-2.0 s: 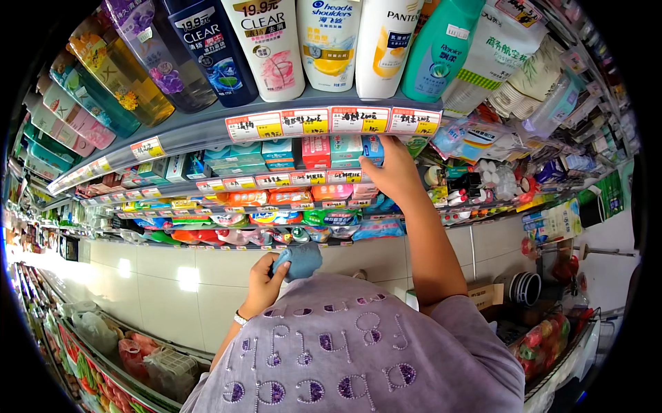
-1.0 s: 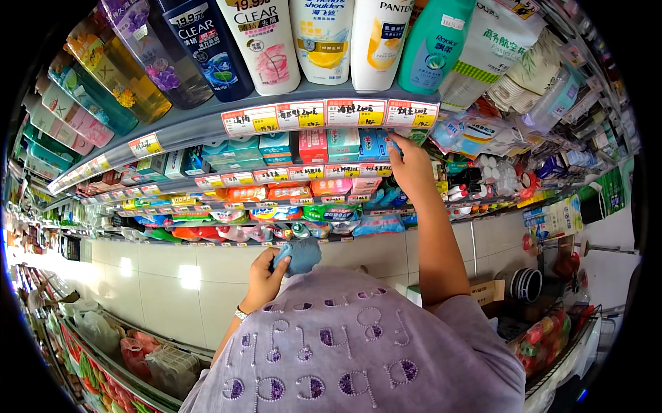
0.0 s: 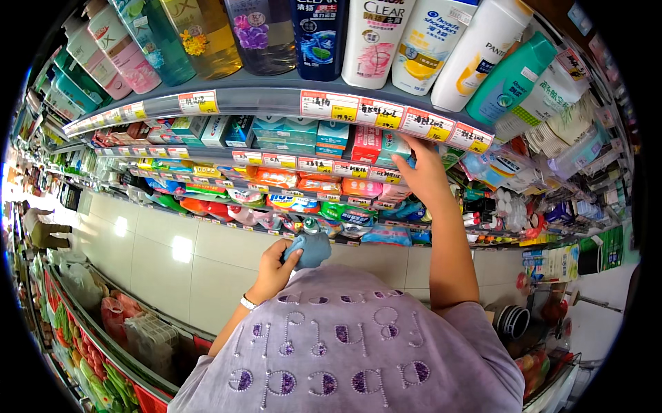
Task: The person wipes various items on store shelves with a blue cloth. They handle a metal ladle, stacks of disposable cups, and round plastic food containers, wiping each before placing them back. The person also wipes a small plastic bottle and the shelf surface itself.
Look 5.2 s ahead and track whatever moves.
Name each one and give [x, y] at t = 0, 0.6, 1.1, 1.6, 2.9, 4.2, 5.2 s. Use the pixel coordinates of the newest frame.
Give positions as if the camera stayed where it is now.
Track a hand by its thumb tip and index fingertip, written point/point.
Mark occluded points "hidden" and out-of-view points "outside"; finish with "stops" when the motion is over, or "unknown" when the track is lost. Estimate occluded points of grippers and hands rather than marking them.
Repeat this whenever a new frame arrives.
blue cloth: [310, 249] [310, 246] [308, 246] [288, 242] [359, 252] [469, 237] [503, 212]
left hand: [299, 252]/[297, 251] [300, 249]/[297, 248] [298, 248]/[296, 246] [282, 249]/[281, 244] [353, 253]/[351, 246] [478, 179]/[469, 147] [470, 128]/[449, 96]
right hand: [396, 157]/[402, 131] [405, 158]/[411, 133] [347, 149]/[345, 126] [323, 213]/[311, 190] [362, 263]/[365, 253] [472, 242]/[471, 235] [510, 215]/[505, 203]

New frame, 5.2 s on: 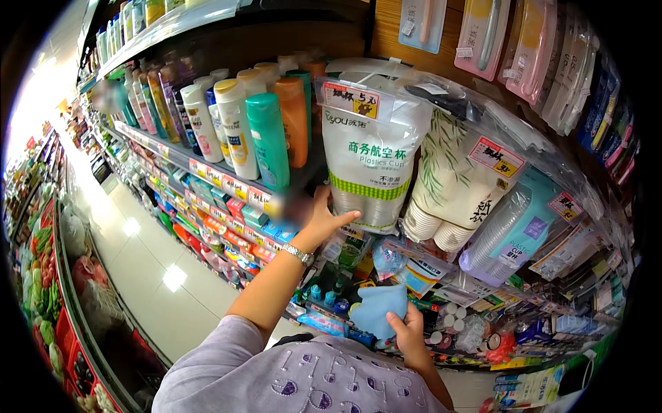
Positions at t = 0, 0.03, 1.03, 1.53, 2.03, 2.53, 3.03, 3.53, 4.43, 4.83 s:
blue cloth: [380, 310] [379, 309] [379, 254] [351, 203] [369, 260] [328, 303] [310, 306] [314, 310] [293, 323] [296, 324]
left hand: [355, 215]/[339, 184] [354, 215]/[339, 185] [354, 213]/[337, 182] [356, 208]/[347, 182] [343, 246]/[324, 208] [317, 302]/[318, 296] [302, 301]/[303, 296] [307, 305]/[307, 299] [287, 321]/[285, 318] [290, 321]/[291, 316]
right hand: [387, 315]/[387, 301] [387, 314]/[387, 299] [392, 261]/[398, 252] [358, 220]/[346, 203] [375, 275]/[372, 261] [357, 296]/[364, 283] [445, 243]/[472, 232] [432, 292]/[448, 279] [413, 273]/[424, 267] [437, 270]/[445, 267]

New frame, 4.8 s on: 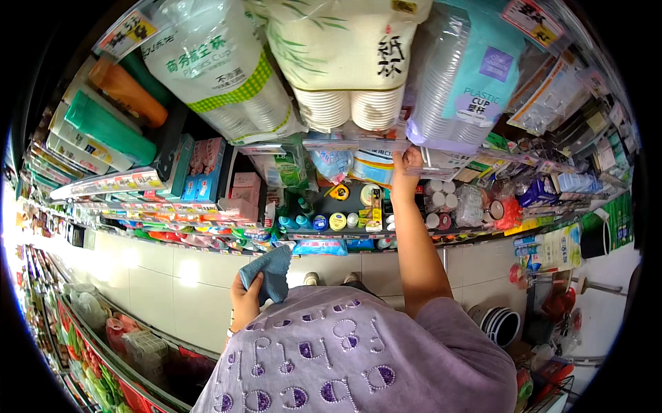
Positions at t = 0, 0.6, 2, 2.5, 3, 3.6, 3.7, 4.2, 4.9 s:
blue cloth: [268, 274] [280, 273] [302, 270] [302, 270] [298, 276] [267, 293] [261, 294] [217, 335] [209, 360]
left hand: [260, 275]/[259, 267] [271, 273]/[269, 265] [294, 272]/[293, 265] [294, 271]/[292, 263] [291, 277]/[289, 271] [260, 295]/[262, 289] [255, 297]/[257, 290] [220, 341]/[220, 342] [207, 365]/[210, 361]
right hand: [395, 151]/[404, 145] [390, 153]/[390, 144] [403, 151]/[399, 152] [401, 148]/[398, 145] [402, 150]/[405, 148] [385, 199]/[386, 198] [362, 221]/[363, 219] [257, 291]/[256, 290] [225, 297]/[226, 297]

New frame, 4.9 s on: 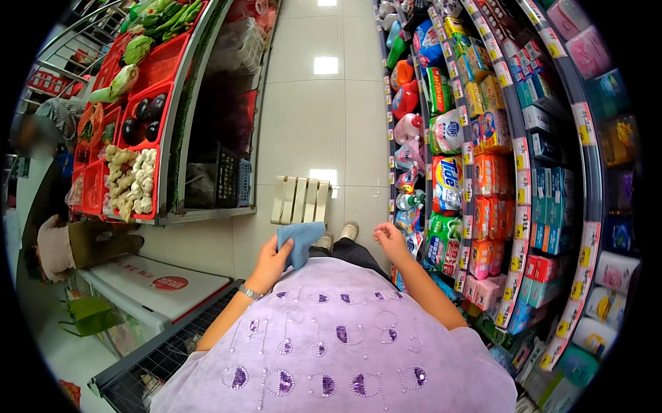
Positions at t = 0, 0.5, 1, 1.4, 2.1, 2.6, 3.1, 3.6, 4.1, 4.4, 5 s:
blue cloth: [299, 241] [292, 229] [287, 193] [275, 112] [294, 63] [289, 20] [284, 14] outside outside outside outside
left hand: [292, 240]/[296, 238] [283, 231]/[286, 226] [278, 190]/[282, 187] [270, 110]/[274, 111] [289, 59]/[292, 62] [286, 18]/[290, 21] [281, 9]/[286, 14] outside outside outside outside
right hand: [377, 231]/[375, 230] [372, 207]/[371, 205] [362, 191]/[361, 191] [369, 153]/[369, 153] [373, 132]/[372, 132] [342, 96]/[341, 97] [349, 71]/[347, 73] [362, 60]/[360, 61] [370, 33]/[369, 34] [348, 32]/[347, 34] [334, 11]/[334, 12]

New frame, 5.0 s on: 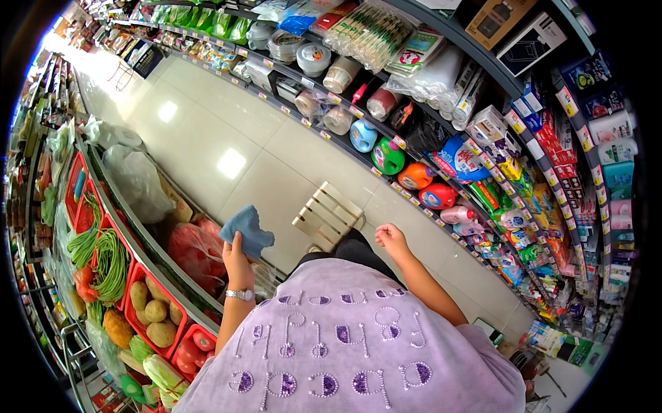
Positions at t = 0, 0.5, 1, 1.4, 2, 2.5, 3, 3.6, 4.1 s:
blue cloth: [247, 231] [250, 193] [255, 131] [260, 92] [334, 125] [384, 191] [330, 152] [336, 147] [346, 151]
left hand: [238, 232]/[241, 227] [240, 193]/[244, 188] [245, 128]/[250, 129] [253, 88]/[259, 89] [326, 124]/[328, 119] [313, 141]/[310, 138] [301, 129]/[309, 123] [299, 141]/[309, 136] [305, 147]/[312, 140]
right hand: [378, 231]/[376, 230] [362, 198]/[360, 199] [364, 182]/[363, 183] [338, 185]/[337, 184] [329, 138]/[347, 125] [380, 187]/[382, 193] [328, 159]/[329, 161] [334, 153]/[335, 153] [346, 155]/[349, 151]

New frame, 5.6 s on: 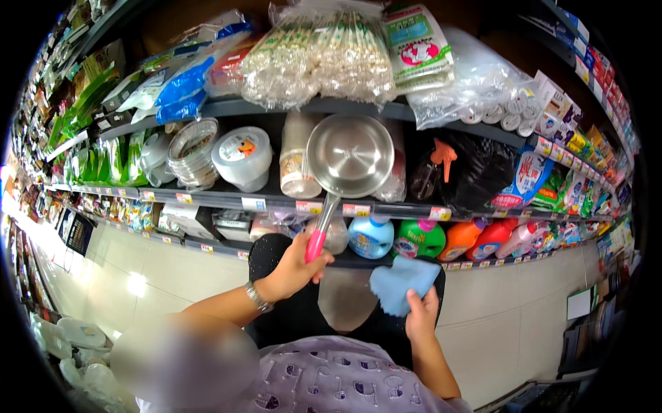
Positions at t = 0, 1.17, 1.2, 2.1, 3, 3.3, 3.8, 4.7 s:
blue cloth: [401, 283] [404, 261] [403, 262] [419, 246] [449, 248] [386, 257] [401, 250] [388, 287]
metal ladle with pink handle: [344, 173] [358, 271] [358, 270] [380, 286] [399, 263] [363, 283] [390, 293] [349, 144]
left hand: [328, 257]/[319, 244] [303, 302]/[298, 286] [304, 301]/[299, 286] [307, 306]/[306, 287] [325, 299]/[322, 283] [315, 304]/[312, 287] [318, 322]/[318, 307] [343, 186]/[344, 187]
right hand: [410, 291]/[413, 276] [395, 286]/[406, 278] [392, 287]/[404, 276] [441, 252]/[424, 246] [436, 269]/[448, 239] [378, 287]/[378, 261] [424, 265]/[414, 255] [409, 285]/[395, 278]

